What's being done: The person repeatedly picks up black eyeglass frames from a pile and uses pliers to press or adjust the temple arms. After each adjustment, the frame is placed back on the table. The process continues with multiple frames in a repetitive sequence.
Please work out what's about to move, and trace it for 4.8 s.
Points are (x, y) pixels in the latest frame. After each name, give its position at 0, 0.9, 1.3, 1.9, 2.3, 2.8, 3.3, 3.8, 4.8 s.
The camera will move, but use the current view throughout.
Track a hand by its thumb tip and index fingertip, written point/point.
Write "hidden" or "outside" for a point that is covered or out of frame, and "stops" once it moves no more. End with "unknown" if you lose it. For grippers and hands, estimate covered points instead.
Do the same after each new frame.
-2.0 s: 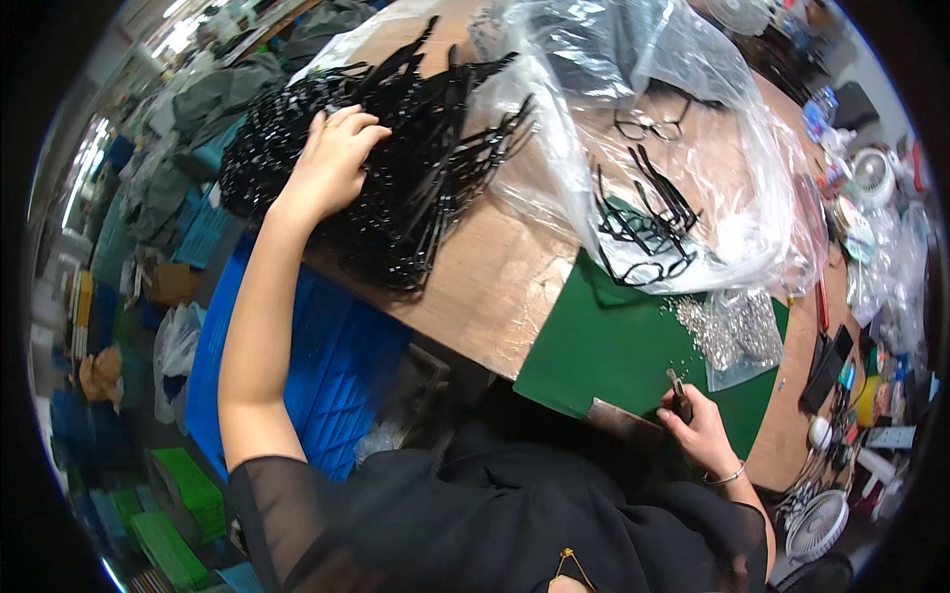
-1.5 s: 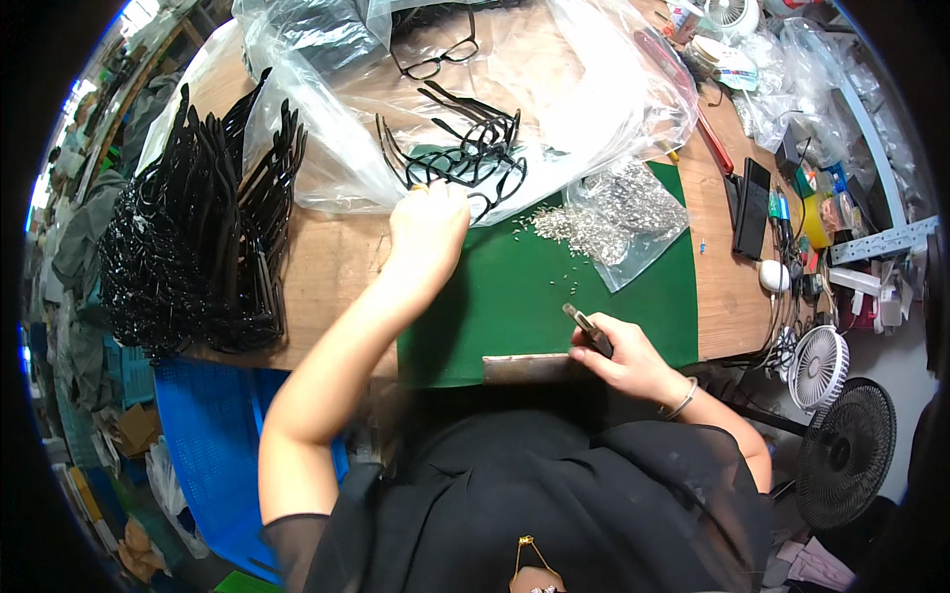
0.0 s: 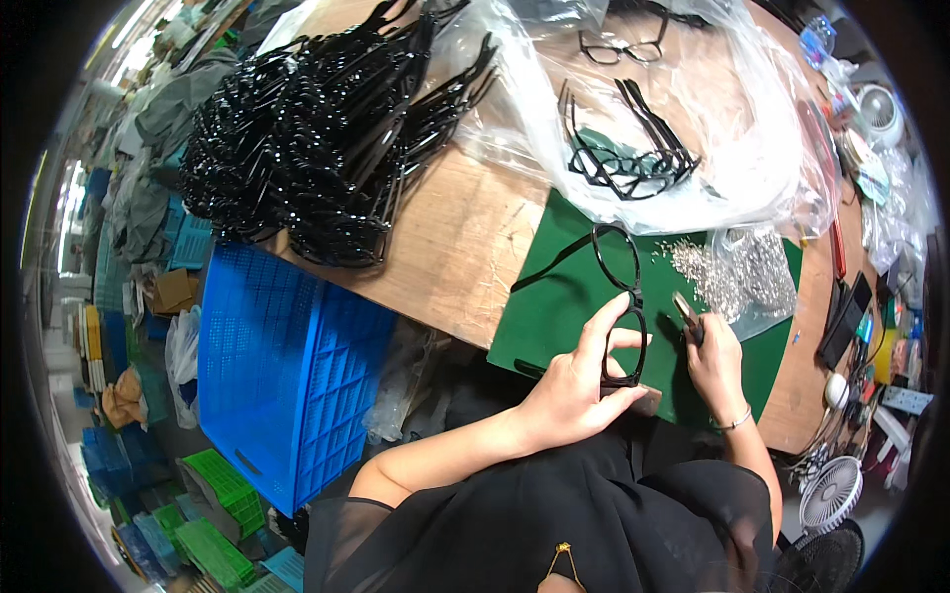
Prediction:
metal pliers with dark handles: (690, 319) (689, 356) (686, 361) (646, 420) (633, 410) (696, 345) (681, 329) (670, 330) (689, 353)
black eyeglass frame: (623, 301) (627, 302) (629, 298) (643, 310) (656, 313) (617, 327) (616, 369) (622, 379) (640, 382)
left hand: (633, 393)/(619, 294) (640, 400)/(614, 299) (640, 394)/(617, 301) (632, 416)/(604, 296) (622, 406)/(609, 299) (593, 403)/(579, 322) (602, 391)/(603, 392) (615, 410)/(618, 370) (631, 438)/(639, 376)
right hand: (695, 336)/(701, 326) (646, 386)/(647, 376) (643, 384)/(645, 376) (640, 442)/(642, 424) (634, 435)/(653, 424) (681, 367)/(688, 358) (690, 345)/(690, 332) (681, 344)/(687, 333) (656, 369)/(650, 370)

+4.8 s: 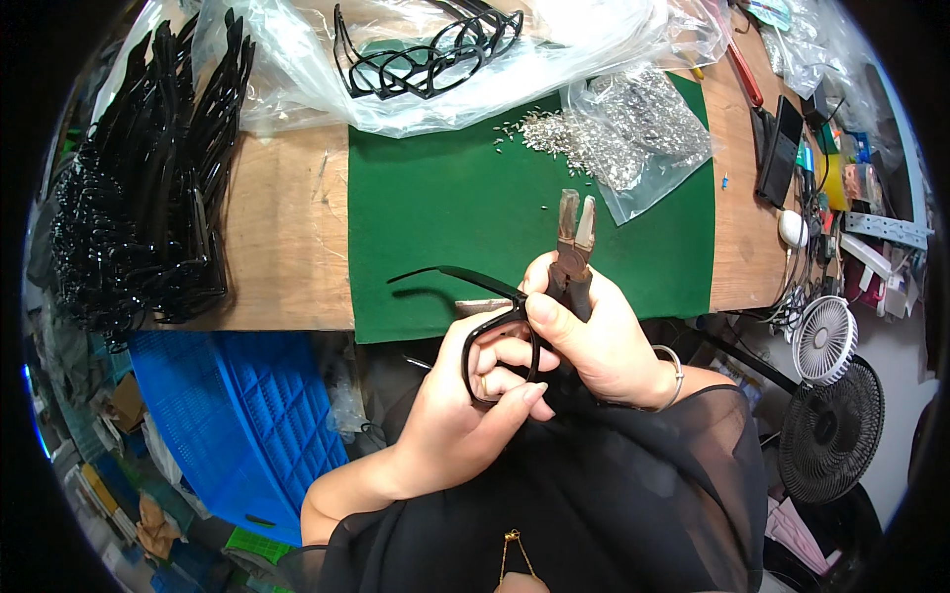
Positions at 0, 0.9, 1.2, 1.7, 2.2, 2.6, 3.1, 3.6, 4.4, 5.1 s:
metal pliers with dark handles: (572, 259) (532, 357) (534, 352) (533, 302) (574, 317) (609, 223) (593, 216) (628, 241) (607, 253) (616, 277)
black eyeglass frame: (497, 334) (476, 380) (479, 375) (355, 244) (325, 279) stops
black eyeglass frame: (433, 77) (433, 77) (433, 77) (433, 77) (478, 34) (438, 163) (494, 207) (527, 196) (539, 199) (506, 212)
left hand: (537, 387)/(518, 308) (498, 424)/(502, 370) (492, 402)/(504, 369) (367, 271)/(369, 239) (465, 31)/(452, 31) (456, 301)/(381, 138) (549, 340)/(463, 205) (573, 309)/(515, 201) (579, 336)/(510, 197) (556, 354)/(479, 202)
right hand: (528, 297)/(527, 298) (539, 371)/(532, 341) (533, 350)/(544, 330) (538, 330)/(546, 295) (558, 337)/(563, 310) (596, 248)/(605, 235) (585, 241)/(597, 232) (589, 288)/(586, 285) (579, 320)/(575, 315) (584, 340)/(581, 328)

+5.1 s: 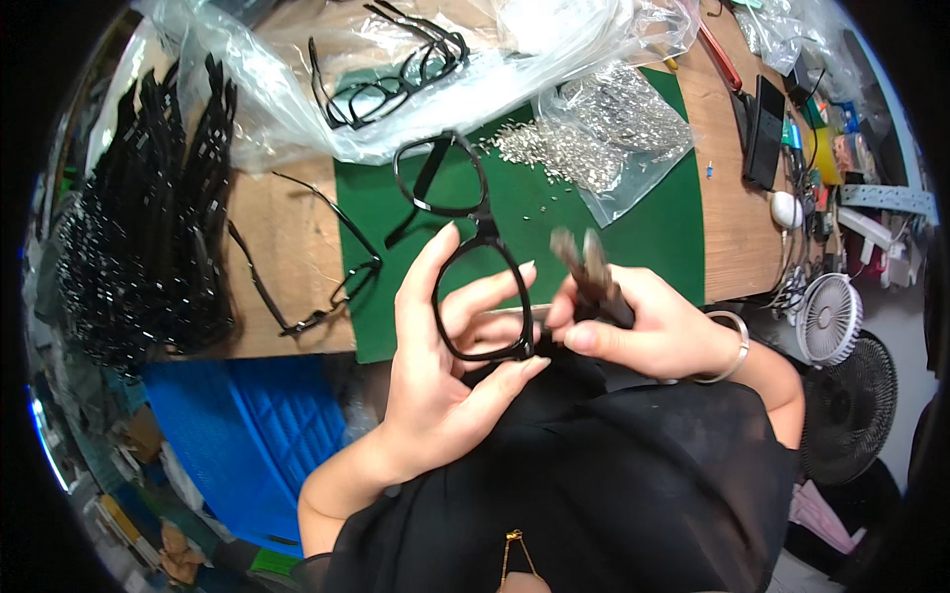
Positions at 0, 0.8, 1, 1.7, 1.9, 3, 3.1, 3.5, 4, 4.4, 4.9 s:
metal pliers with dark handles: (594, 282) (542, 352) (539, 349) (527, 267) (534, 221) (554, 266) (557, 267) (535, 367) (525, 368) (543, 324) (532, 313)
black eyeglass frame: (479, 230) (494, 237) (501, 239) (460, 284) (478, 318) (497, 344) (497, 350) (465, 397) (470, 396) (374, 318) (326, 308)
black eyeglass frame: (398, 89) (398, 89) (398, 89) (398, 89) (398, 89) (398, 89) (398, 89) (398, 89) (398, 89) (398, 89) (378, 90)
left hand: (540, 361)/(451, 224) (520, 368)/(450, 231) (521, 368)/(457, 234) (494, 424)/(428, 279) (506, 415)/(455, 312) (526, 389)/(510, 323) (524, 397)/(511, 328) (495, 441)/(496, 382) (486, 424)/(490, 391) (383, 339)/(385, 299) (379, 100)/(367, 81)
right hand: (565, 345)/(564, 334) (560, 385)/(573, 359) (555, 380)/(575, 354) (546, 276)/(540, 218) (552, 245)/(555, 226) (516, 317)/(525, 309) (518, 327)/(524, 314) (536, 388)/(534, 361) (527, 367)/(532, 345) (529, 346)/(532, 315) (535, 339)/(537, 308)

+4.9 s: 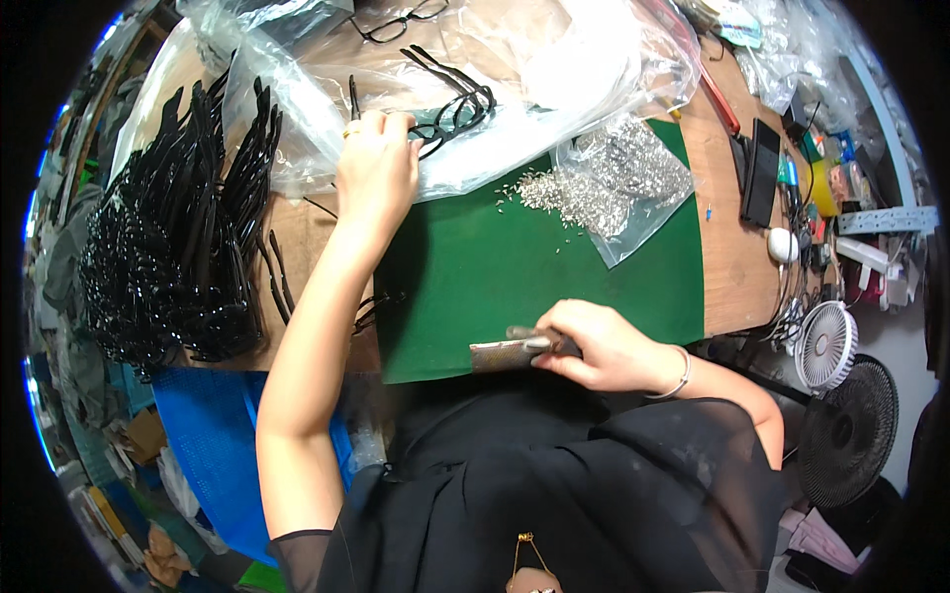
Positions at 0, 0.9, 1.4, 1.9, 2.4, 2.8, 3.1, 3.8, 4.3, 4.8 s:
metal pliers with dark handles: (546, 342) (573, 238) (565, 250) (628, 299) (611, 305) (605, 332) (566, 370) (553, 302) (550, 262) (586, 313)
black eyeglass frame: (420, 133) (461, 280) (487, 285) (514, 253) (518, 251) (508, 266) (503, 266) (476, 321) (498, 359) (520, 355)
left hand: (422, 143)/(412, 125) (518, 396)/(410, 277) (543, 393)/(464, 280) (574, 346)/(514, 266) (572, 351)/(500, 267) (555, 375)/(481, 266) (553, 377)/(481, 266) (516, 436)/(453, 310) (521, 413)/(515, 373) (552, 382)/(528, 329)
right hand: (548, 365)/(552, 338) (580, 263)/(585, 253) (572, 268)/(580, 257) (578, 335)/(583, 323) (571, 341)/(571, 331) (581, 373)/(574, 353) (571, 395)/(575, 370) (568, 313)/(565, 266) (567, 273)/(572, 260) (542, 328)/(549, 320)

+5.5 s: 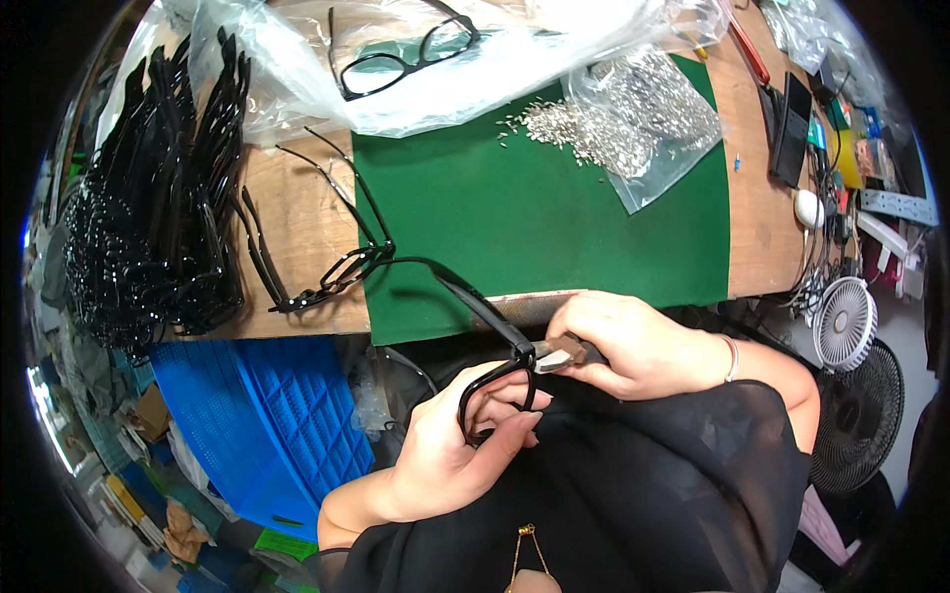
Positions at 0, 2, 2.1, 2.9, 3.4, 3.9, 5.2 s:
metal pliers with dark handles: (570, 353) (581, 208) (582, 214) (606, 193) (631, 245) (613, 257) (597, 233)
black eyeglass frame: (493, 378) hidden hidden (346, 294) stops
black eyeglass frame: (411, 61) (478, 215) (465, 231) (489, 212) (522, 202) (509, 207) (525, 203)
left hand: (525, 422)/(521, 361) (342, 243)/(362, 234) (344, 303)/(359, 275) (561, 338)/(458, 218) (590, 312)/(508, 211) (582, 317)/(489, 222) (561, 327)/(497, 201)
right hand: (569, 369)/(563, 344) (599, 233)/(611, 209) (598, 234)/(609, 210) (601, 217)/(613, 205) (595, 298)/(594, 292) (576, 305)/(576, 299) (609, 257)/(613, 230)

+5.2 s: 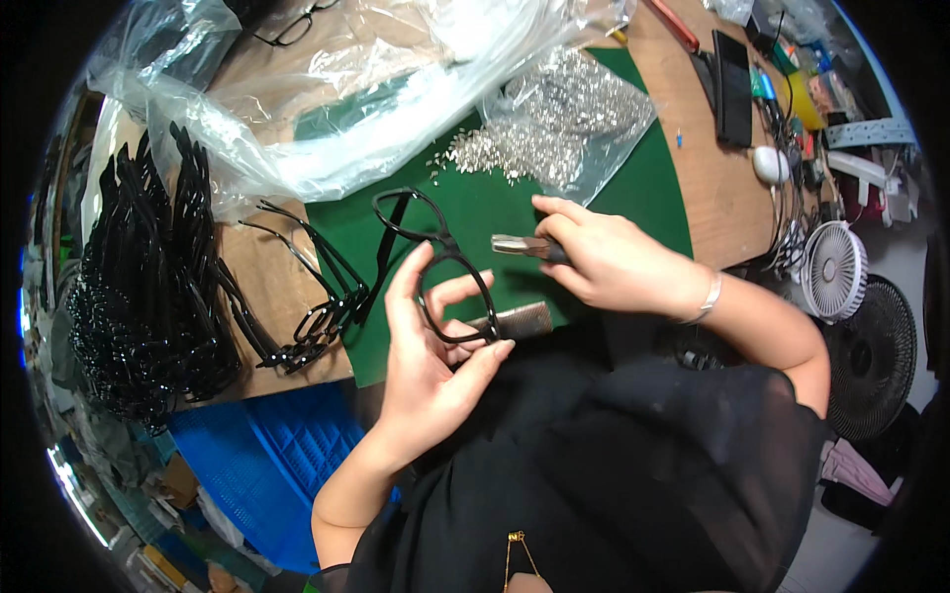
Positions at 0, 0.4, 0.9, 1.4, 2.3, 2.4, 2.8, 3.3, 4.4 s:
metal pliers with dark handles: (539, 248) (551, 202) (544, 203) (530, 260) (527, 269) (525, 273) (517, 274) (504, 367) (528, 257)
black eyeglass frame: (439, 245) (451, 332) (457, 344) (479, 337) (490, 332) (483, 336) (480, 337) (444, 408) (388, 379)
left hand: (506, 347)/(425, 245) (496, 402)/(434, 322) (480, 367)/(480, 354) (514, 366)/(481, 314) (522, 370)/(489, 315) (527, 373)/(487, 318) (525, 378)/(485, 316) (484, 443)/(470, 386) (416, 410)/(401, 366)
right hand: (555, 268)/(554, 241) (558, 225)/(565, 206) (551, 222)/(558, 212) (516, 288)/(522, 270) (496, 291)/(494, 296) (496, 296)/(492, 306) (488, 301)/(489, 310) (512, 387)/(499, 359) (509, 296)/(513, 270)

